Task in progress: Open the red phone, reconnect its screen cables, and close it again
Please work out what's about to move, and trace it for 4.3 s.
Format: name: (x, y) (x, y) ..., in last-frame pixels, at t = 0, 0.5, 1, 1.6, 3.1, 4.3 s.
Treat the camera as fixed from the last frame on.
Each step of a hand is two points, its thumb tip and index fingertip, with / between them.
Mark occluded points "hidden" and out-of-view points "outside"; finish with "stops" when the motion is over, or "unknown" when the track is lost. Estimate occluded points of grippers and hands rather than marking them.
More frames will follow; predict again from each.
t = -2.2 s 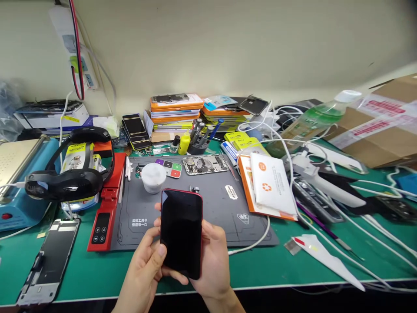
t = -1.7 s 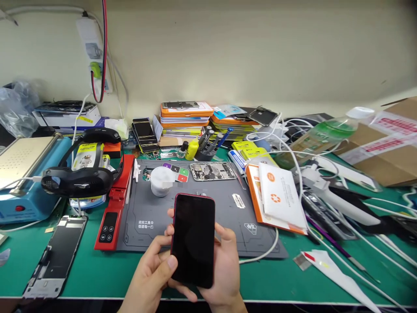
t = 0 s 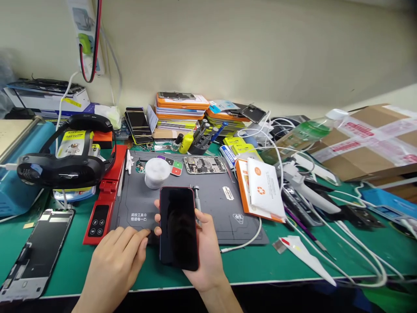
red phone with black screen: (179, 228) (177, 231) (176, 230) (176, 231) (131, 238) (134, 240)
left hand: (143, 238)/(149, 236) (157, 247)/(168, 225) (186, 242)/(187, 212) (185, 264)/(183, 229) (138, 229)/(127, 205) (122, 218)/(150, 214)
right hand: (191, 205)/(162, 200) (188, 208)/(163, 204) (187, 209)/(163, 207) (187, 210)/(161, 207) (185, 228)/(178, 219) unknown

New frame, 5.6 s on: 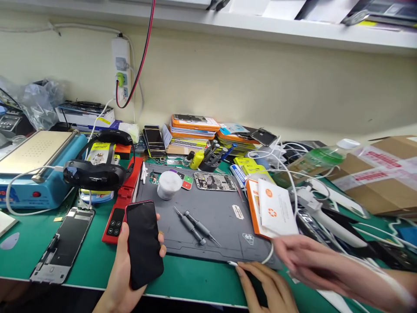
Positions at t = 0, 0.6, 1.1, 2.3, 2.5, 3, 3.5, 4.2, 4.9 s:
gray precision screwdriver: (190, 227) (190, 227) (202, 217) (230, 225) (231, 225) (231, 226) stops
gray precision screwdriver: (202, 229) (202, 229) (209, 219) (237, 209) stops
left hand: (129, 220)/(156, 215) (126, 219)/(147, 211) (124, 215)/(138, 205) (126, 214)/(147, 209) (126, 215)/(149, 211) (126, 216)/(147, 210) (127, 216)/(151, 211) (128, 216)/(152, 213) (127, 216)/(153, 214)
right hand: (240, 272)/(241, 265) (201, 257)/(203, 237) (205, 229)/(203, 224) (224, 222)/(220, 214) stops

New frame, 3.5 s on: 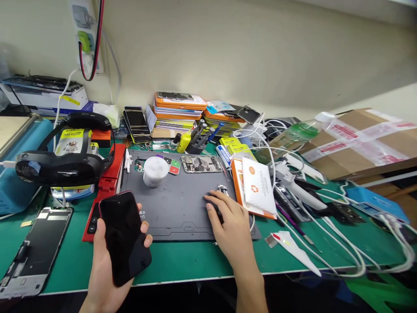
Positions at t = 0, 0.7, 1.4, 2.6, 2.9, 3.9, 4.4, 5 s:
red phone with black screen: (125, 237) (126, 237) (126, 237) (125, 238) (125, 235) (175, 223) (204, 198) (229, 189)
gray precision screwdriver: (218, 210) (218, 210) (220, 211) (220, 212) (219, 212) (194, 191) stops
gray precision screwdriver: (223, 191) (224, 191) (224, 191) (224, 192) (224, 192) (201, 194) stops
white charging cable: (253, 225) (253, 225) (253, 225) (253, 225) (253, 225) (267, 231) (275, 236) (296, 235)
left hand: (106, 214)/(135, 204) (107, 213)/(136, 205) (107, 214)/(138, 207) (105, 213)/(136, 206) (106, 214)/(131, 204) (162, 199)/(175, 190) (184, 174)/(205, 170) (209, 166)/(234, 165)
right hand: (209, 205)/(204, 198) (209, 206)/(205, 198) (210, 206)/(205, 198) (210, 206)/(205, 198) (210, 204)/(204, 197) (232, 239)/(226, 236) (235, 245)/(225, 241) (265, 230)/(246, 224)

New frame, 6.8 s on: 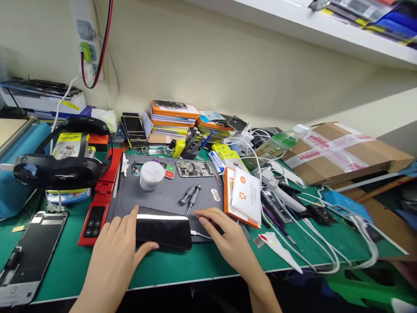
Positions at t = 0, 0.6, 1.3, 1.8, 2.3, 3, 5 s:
gray precision screwdriver: (187, 195) (199, 198) (207, 193) (208, 195) (208, 195) (180, 189) (120, 189)
gray precision screwdriver: (194, 198) (203, 196) (211, 189) (214, 194) (214, 194) (185, 188) (136, 184)
left hand: (156, 235)/(136, 206) (149, 241)/(138, 204) (151, 232)/(140, 202) (116, 251)/(117, 268) (122, 246)/(124, 271) (127, 248)/(123, 276) (117, 250)/(112, 278)
right hand: (201, 217)/(192, 211) (201, 193)/(198, 191) (211, 193)/(209, 185) (226, 203)/(219, 198) (230, 207)/(223, 206) (186, 194)/(186, 187) (190, 286)/(174, 267)

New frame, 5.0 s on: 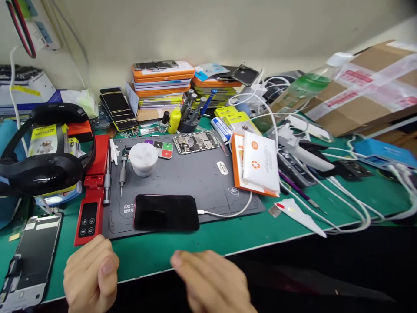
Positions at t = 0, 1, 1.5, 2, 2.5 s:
left hand: (109, 252)/(110, 280) (120, 240)/(123, 269) (120, 247)/(121, 272) (120, 252)/(118, 277) (121, 254)/(122, 277)
right hand: (193, 278)/(174, 261) (222, 197)/(213, 187) (211, 224)/(201, 210) (212, 221)/(211, 220) (208, 211)/(205, 189)

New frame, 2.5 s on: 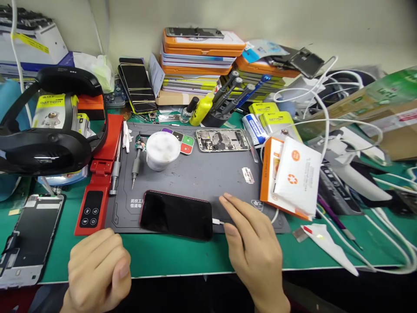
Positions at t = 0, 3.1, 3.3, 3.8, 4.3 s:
red phone with black screen: (177, 215) (177, 215) (177, 215) (177, 217) (185, 221)
right hand: (225, 220)/(228, 197) (214, 242)/(205, 221) (213, 238)/(205, 220) (196, 231)/(214, 199) (210, 227)/(256, 230)

